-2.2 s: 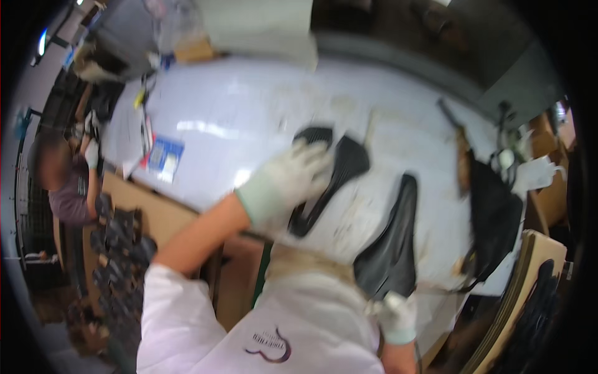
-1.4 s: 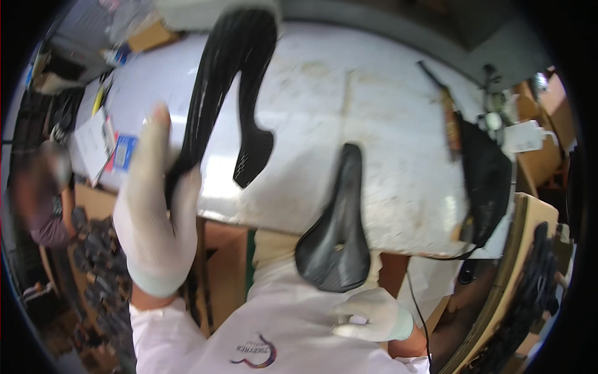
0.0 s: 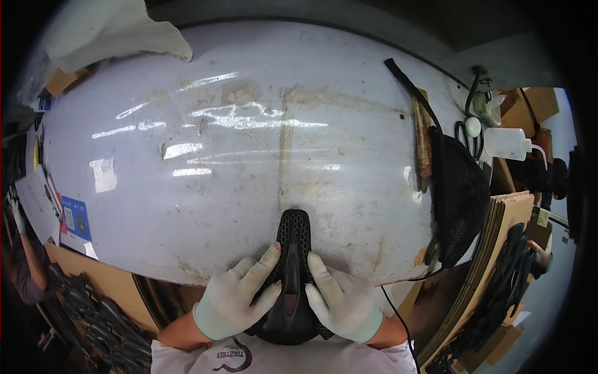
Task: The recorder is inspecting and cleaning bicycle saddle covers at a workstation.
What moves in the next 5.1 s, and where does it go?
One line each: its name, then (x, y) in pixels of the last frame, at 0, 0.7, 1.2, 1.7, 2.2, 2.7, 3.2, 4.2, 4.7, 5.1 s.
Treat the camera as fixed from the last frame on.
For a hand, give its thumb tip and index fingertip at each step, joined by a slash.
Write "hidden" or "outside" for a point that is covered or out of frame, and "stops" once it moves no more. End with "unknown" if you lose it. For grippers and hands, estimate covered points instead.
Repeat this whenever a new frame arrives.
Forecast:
black honeycomb saddle cover: (293, 271) (292, 272) (291, 286) (303, 293) (303, 292) (302, 290) (305, 285) (284, 287) stops
left hand: (276, 285)/(275, 244) (280, 281)/(273, 240) (285, 260)/(292, 218) (286, 255)/(293, 216) (287, 252)/(297, 216) (288, 251)/(296, 217) (286, 255)/(295, 220) (227, 353)/(247, 299) (270, 347)/(270, 309) (271, 344)/(272, 310)
right hand: (310, 288)/(313, 253) (300, 287)/(309, 248) (304, 277)/(312, 243) (321, 341)/(311, 321) (316, 345)/(307, 321) (315, 356)/(305, 323) (316, 320)/(306, 312) stops

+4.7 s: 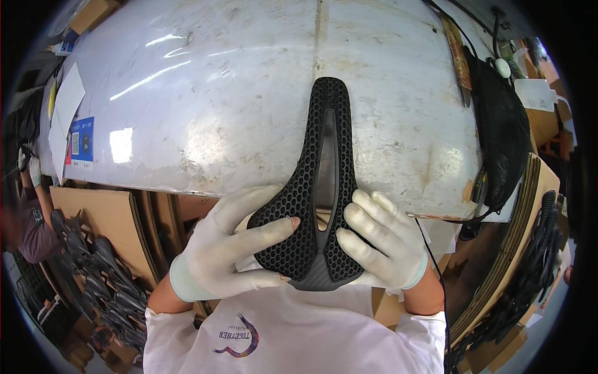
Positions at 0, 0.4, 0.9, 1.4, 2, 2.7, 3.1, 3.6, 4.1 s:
black honeycomb saddle cover: (313, 196) (312, 196) (311, 192) (309, 192) (301, 212) (296, 267) (311, 280) (299, 260) (305, 310)
black bicycle saddle base with rails: (320, 206) (320, 206) (318, 202) (315, 202) (308, 220) (300, 273) (312, 283) (302, 266) (300, 280)
left hand: (285, 286)/(292, 221) (287, 283)/(294, 224) (288, 283)/(298, 224) (282, 247)/(303, 240) (302, 169)/(302, 139) (295, 263)/(292, 200) (304, 281)/(305, 219) (295, 268)/(303, 242) (290, 302)/(301, 277)
right hand: (354, 253)/(341, 235) (353, 252)/(340, 235) (348, 257)/(339, 235) (346, 258)/(337, 236) (341, 263)/(325, 257) (341, 350)/(327, 306) (318, 255)/(309, 223) (297, 293)/(307, 232) (294, 330)/(332, 298)

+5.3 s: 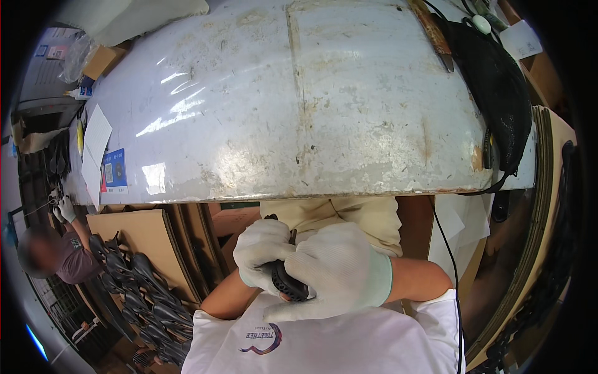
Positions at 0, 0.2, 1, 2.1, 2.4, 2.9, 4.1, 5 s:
black honeycomb saddle cover: (288, 285) (302, 275) (267, 252) (289, 263) (303, 257) (311, 225) (304, 216) (292, 202)
black bicycle saddle base with rails: (283, 271) (288, 256) (279, 241) (293, 242) (309, 226) (317, 192) (312, 185) (307, 176)
left hand: (289, 306)/(294, 254) (301, 278)/(295, 241) (184, 263)/(229, 243) (236, 277)/(258, 245) (278, 300)/(277, 238) (282, 238)/(289, 212) (287, 220)/(260, 201) (301, 201)/(268, 185)
right hand: (274, 311)/(304, 280) (287, 287)/(321, 264) (376, 266)/(379, 252) (336, 269)/(356, 227) (317, 264)/(363, 228) (337, 236)/(392, 215) (327, 225)/(378, 205) (317, 219)/(378, 196)

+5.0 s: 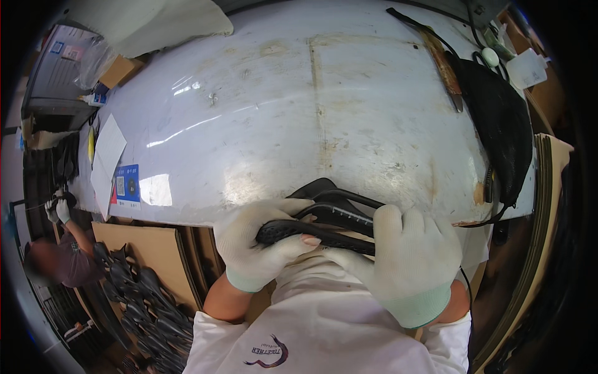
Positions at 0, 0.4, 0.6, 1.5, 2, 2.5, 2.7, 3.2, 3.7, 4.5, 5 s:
black honeycomb saddle cover: (313, 237) (324, 243) (322, 243) (324, 201) (305, 196) (305, 197) (300, 196) (340, 275) (323, 291) (320, 296) (355, 269)
black bicycle saddle base with rails: (327, 215) (335, 216) (332, 216) (320, 214) (306, 215) (308, 211) (310, 200) (341, 278) (331, 281) (330, 264) (339, 233)
left hand: (321, 238)/(292, 222) (328, 251)/(298, 224) (326, 252)/(304, 218) (340, 282)/(325, 206) (318, 288)/(293, 197) (320, 287)/(294, 191) (319, 271)/(299, 198) (310, 301)/(324, 286) (305, 322)/(316, 293) (307, 301)/(312, 275) (344, 288)/(342, 247)
right hand: (333, 252)/(390, 234) (342, 251)/(389, 229) (341, 252)/(387, 232) (349, 244)/(338, 216) (343, 257)/(323, 228) (350, 274)/(318, 234) (338, 287)/(323, 232) (376, 288)/(382, 250) (348, 321)/(352, 293) (342, 311)/(336, 280) (344, 279)/(359, 245)

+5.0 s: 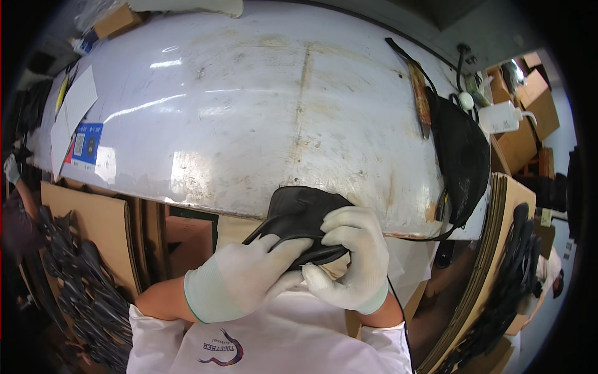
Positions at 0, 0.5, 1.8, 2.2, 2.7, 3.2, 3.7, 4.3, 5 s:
black honeycomb saddle cover: (313, 262) (321, 255) (326, 257) (320, 250) (280, 253) (292, 286) (288, 275) (297, 277) (298, 277)
black bicycle saddle base with rails: (301, 224) (296, 222) (298, 223) (295, 219) (285, 256) (292, 280) (288, 266) (303, 267) (304, 268)
left hand: (300, 280)/(301, 239) (298, 274)/(300, 241) (287, 267)/(295, 235) (292, 275)/(294, 240) (265, 280)/(281, 263) (288, 290)/(282, 265) (276, 262)/(278, 223) (291, 275)/(292, 230) (297, 281)/(293, 240)
right hand: (301, 271)/(321, 237) (315, 262)/(333, 231) (312, 269)/(324, 235) (296, 260)/(313, 223) (349, 257)/(326, 229) (298, 283)/(305, 269) (301, 234)/(303, 227) (311, 266)/(316, 232) (313, 270)/(323, 246)

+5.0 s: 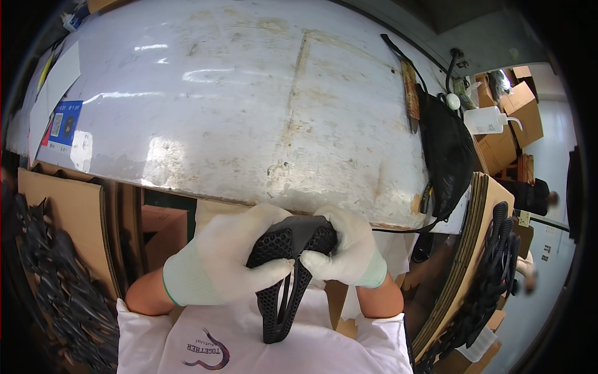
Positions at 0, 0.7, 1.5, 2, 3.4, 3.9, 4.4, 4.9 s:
black honeycomb saddle cover: (288, 266) (293, 264) (380, 254) (282, 202) (254, 275) (247, 272) (234, 267) (243, 270)
black bicycle saddle base with rails: (294, 257) (297, 255) (363, 257) (291, 214) (263, 294) (257, 291) (245, 288) (254, 291)
left hand: (288, 270)/(283, 227) (290, 243)/(276, 237) (335, 282)/(345, 270) (263, 257)/(266, 215) (210, 189)/(234, 215) (210, 189)/(234, 217) (210, 202)/(243, 206) (207, 190)/(232, 217)
right hand: (302, 259)/(311, 234) (320, 236)/(308, 235) (398, 215)/(328, 195) (338, 206)/(335, 195) (305, 282)/(295, 274) (311, 247)/(287, 251) (287, 284)/(277, 272) (295, 285)/(283, 280)

